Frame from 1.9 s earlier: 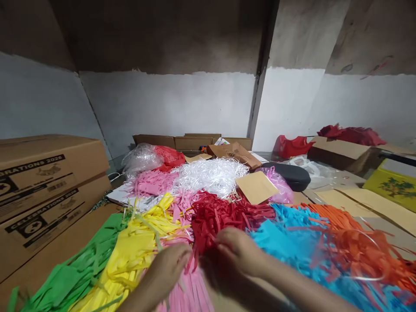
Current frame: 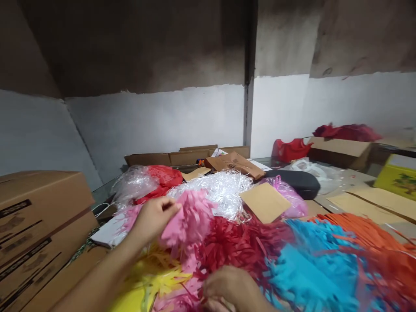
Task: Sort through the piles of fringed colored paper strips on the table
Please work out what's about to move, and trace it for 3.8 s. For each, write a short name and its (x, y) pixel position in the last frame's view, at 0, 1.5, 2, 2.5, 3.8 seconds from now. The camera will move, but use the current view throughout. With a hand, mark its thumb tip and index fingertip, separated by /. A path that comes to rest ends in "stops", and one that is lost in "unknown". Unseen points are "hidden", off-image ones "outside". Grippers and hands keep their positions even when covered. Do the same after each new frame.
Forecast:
bunch of pink fringed paper: (187, 221) (143, 218) stops
left hand: (181, 205)/(179, 211) (183, 306)/outside (164, 282)/(164, 265) (174, 275)/(176, 275) (185, 275)/(179, 264)
right hand: (200, 303)/(192, 297) (200, 275)/(201, 277) (193, 277)/(194, 277) (192, 264)/(193, 264) (202, 286)/(205, 283)

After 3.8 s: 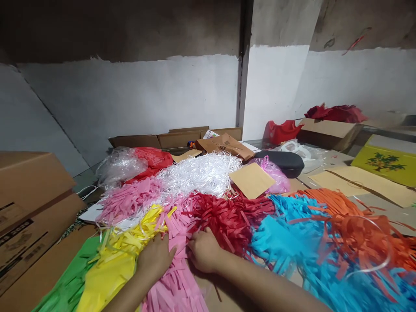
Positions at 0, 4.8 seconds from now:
pink fringed paper sheet: (181, 256) outside
right hand: (189, 255)/(192, 252) outside

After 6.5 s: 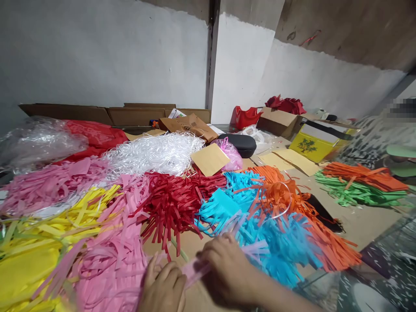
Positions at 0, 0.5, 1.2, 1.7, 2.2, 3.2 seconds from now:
pink fringed paper sheet: (192, 271) (188, 271) (192, 263) stops
left hand: (179, 283)/(186, 283) (169, 275)/(171, 289) (184, 277)/(186, 269) unknown
right hand: (207, 271)/(199, 259) (201, 257)/(206, 259) (203, 256)/(203, 255) (199, 264)/(203, 259) (205, 257)/(207, 256) (197, 261)/(201, 257)

